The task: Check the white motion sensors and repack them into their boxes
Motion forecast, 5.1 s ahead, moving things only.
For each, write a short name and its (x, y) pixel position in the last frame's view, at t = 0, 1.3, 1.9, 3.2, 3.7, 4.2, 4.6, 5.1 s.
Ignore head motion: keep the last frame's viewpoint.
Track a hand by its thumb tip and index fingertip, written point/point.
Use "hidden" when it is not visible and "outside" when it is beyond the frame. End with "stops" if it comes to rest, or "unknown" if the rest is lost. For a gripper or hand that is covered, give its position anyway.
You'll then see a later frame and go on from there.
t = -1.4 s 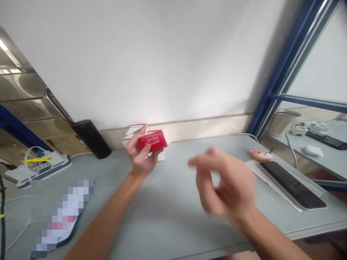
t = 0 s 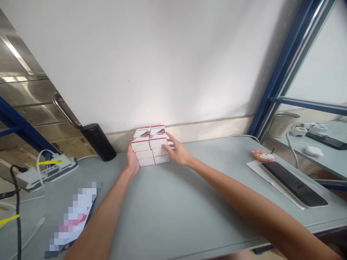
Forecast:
red and white detector box: (141, 139) (215, 128) (215, 128) (183, 142) (193, 152) (195, 163) (188, 156) (189, 155)
red and white detector box: (158, 136) (229, 126) stops
red and white detector box: (144, 154) (229, 136) (222, 135) stops
red and white detector box: (159, 151) (230, 140) stops
red and white detector box: (146, 162) (220, 148) (217, 149) stops
red and white detector box: (162, 159) (228, 147) stops
left hand: (133, 138)/(145, 137) (207, 129)/(206, 125) (191, 152)/(195, 148) (191, 149)/(182, 138) (189, 160)/(186, 145) (188, 165)/(196, 159) (189, 161)/(189, 150) (192, 159)/(189, 152)
right hand: (164, 146)/(166, 132) (243, 125)/(233, 125) (239, 126)/(239, 120) (194, 155)/(197, 141) (205, 145)/(200, 144) (201, 147)/(198, 142) (196, 155)/(193, 146) (198, 149)/(195, 148)

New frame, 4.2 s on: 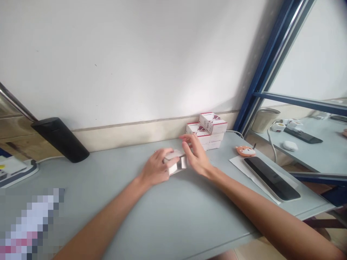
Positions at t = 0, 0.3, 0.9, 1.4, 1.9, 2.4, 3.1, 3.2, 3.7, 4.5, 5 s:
red and white detector box: (176, 163) (168, 155) (169, 154) (159, 146) (143, 143) stops
white motion sensor with antenna: hidden hidden (171, 152) (180, 143) (179, 161) (174, 161) (164, 158) (163, 157) (165, 161) (169, 164) (168, 167)
clear plastic bag: hidden hidden (172, 152) (183, 141) (179, 158) (173, 154) (174, 141) (170, 146) stops
left hand: (170, 165)/(177, 159) (170, 161)/(169, 149) (173, 159)/(170, 150) (162, 151)/(156, 140) (140, 140)/(111, 121) (179, 171)/(181, 165) (167, 158)/(172, 160) (167, 157)/(171, 158) (157, 153)/(177, 156) (163, 157)/(174, 158) (161, 156)/(178, 163)
right hand: (182, 145)/(179, 140) (176, 155)/(173, 144) (179, 148)/(176, 146) (201, 130)/(197, 132) (187, 144)/(186, 146) (186, 135)/(188, 139) (187, 146)/(181, 147) (188, 150)/(181, 152) (175, 149)/(173, 143) (174, 146)/(176, 158) (174, 148)/(176, 159)

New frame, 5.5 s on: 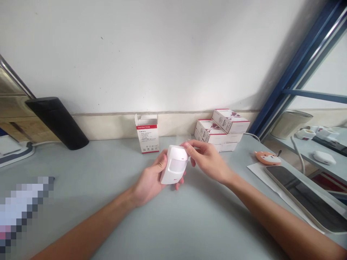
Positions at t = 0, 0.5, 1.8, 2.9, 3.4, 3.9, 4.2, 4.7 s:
white motion sensor with antenna: (175, 165) (174, 165) (182, 179) (181, 177) (182, 178) (172, 171) (168, 164) (160, 158)
left hand: (169, 153)/(181, 154) (168, 151)/(184, 168) (177, 164)/(191, 171) (176, 163)/(184, 170) (179, 163)/(184, 173) (168, 155)/(179, 163) (162, 149)/(176, 154) (154, 145)/(167, 148)
right hand: (183, 144)/(181, 155) (190, 136)/(186, 149) (249, 103)/(237, 118) (254, 106)/(239, 119) (257, 105)/(242, 120) (199, 135)/(194, 145) (184, 152)/(178, 147) (188, 157)/(184, 152)

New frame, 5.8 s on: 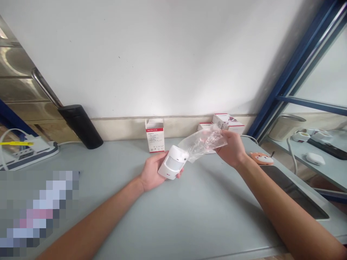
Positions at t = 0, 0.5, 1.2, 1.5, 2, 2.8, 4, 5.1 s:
white motion sensor with antenna: (173, 162) (177, 166) (181, 157) (182, 154) (181, 152) (177, 154) (178, 151) (180, 144)
clear plastic bag: (202, 143) (199, 148) (182, 142) (181, 142) (179, 148) (178, 151) (181, 150) (180, 144)
left hand: (170, 151)/(180, 155) (174, 154)/(185, 160) (179, 157)/(181, 150) (178, 156)/(177, 147) (180, 168)/(177, 156) (181, 161)/(176, 150) (176, 159)/(171, 145) (170, 145)/(172, 148)
right hand: (215, 131)/(206, 132) (212, 130)/(201, 135) (183, 150)/(178, 149) (184, 152)/(180, 152) (182, 161)/(179, 154) (179, 167)/(178, 163) (191, 146)/(195, 148) (193, 142)/(196, 149)

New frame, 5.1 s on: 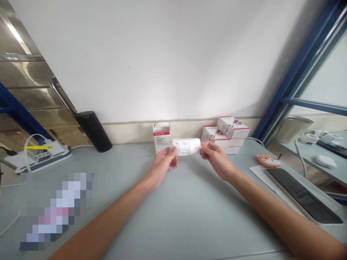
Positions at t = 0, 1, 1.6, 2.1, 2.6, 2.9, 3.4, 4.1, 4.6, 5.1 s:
red and white detector box: (162, 138) (162, 138) (180, 145) (190, 159) (190, 158) (190, 159) (190, 158) (179, 153) (159, 151) (153, 143)
white motion sensor with antenna: (187, 147) (186, 158) (206, 144) (191, 143) hidden hidden hidden hidden hidden hidden
clear plastic bag: (188, 147) (187, 158) (207, 143) (191, 141) hidden hidden hidden hidden hidden hidden
left hand: (178, 148)/(180, 151) (166, 140)/(167, 142) (178, 157)/(175, 143) (187, 166)/(185, 150) (187, 166)/(184, 144) (185, 167)/(184, 149) (187, 167)/(178, 144) (170, 148)/(169, 148) (147, 140)/(151, 140) (159, 153)/(166, 148)
right hand: (200, 145)/(203, 152) (186, 174)/(183, 144) (194, 155)/(217, 136) (192, 169)/(186, 146) (195, 152)/(191, 146) (197, 146)/(197, 135) (195, 151)/(191, 143) (185, 169)/(188, 146) (159, 161)/(152, 158) (206, 145)/(203, 134)

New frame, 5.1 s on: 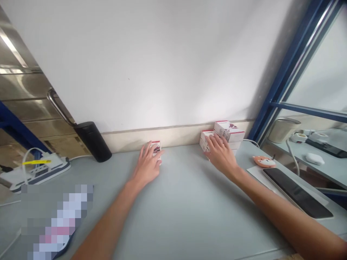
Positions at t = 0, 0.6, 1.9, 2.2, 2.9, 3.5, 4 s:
red and white detector box: (210, 139) (188, 162) (194, 170) (188, 169) (187, 162) stops
small white cardboard flap: hidden hidden hidden hidden hidden (210, 137) (215, 145)
left hand: (161, 161)/(167, 155) (194, 172)/(185, 156) (195, 179)/(197, 175) (193, 178)/(187, 167) (185, 168)/(187, 169) (181, 168)/(185, 172) (181, 169)/(185, 174)
right hand: (205, 150)/(202, 139) (195, 166)/(192, 152) (205, 164)/(199, 160) (204, 165)/(202, 164) (199, 160)/(200, 160) (212, 141)/(212, 139) (213, 145)/(212, 147)

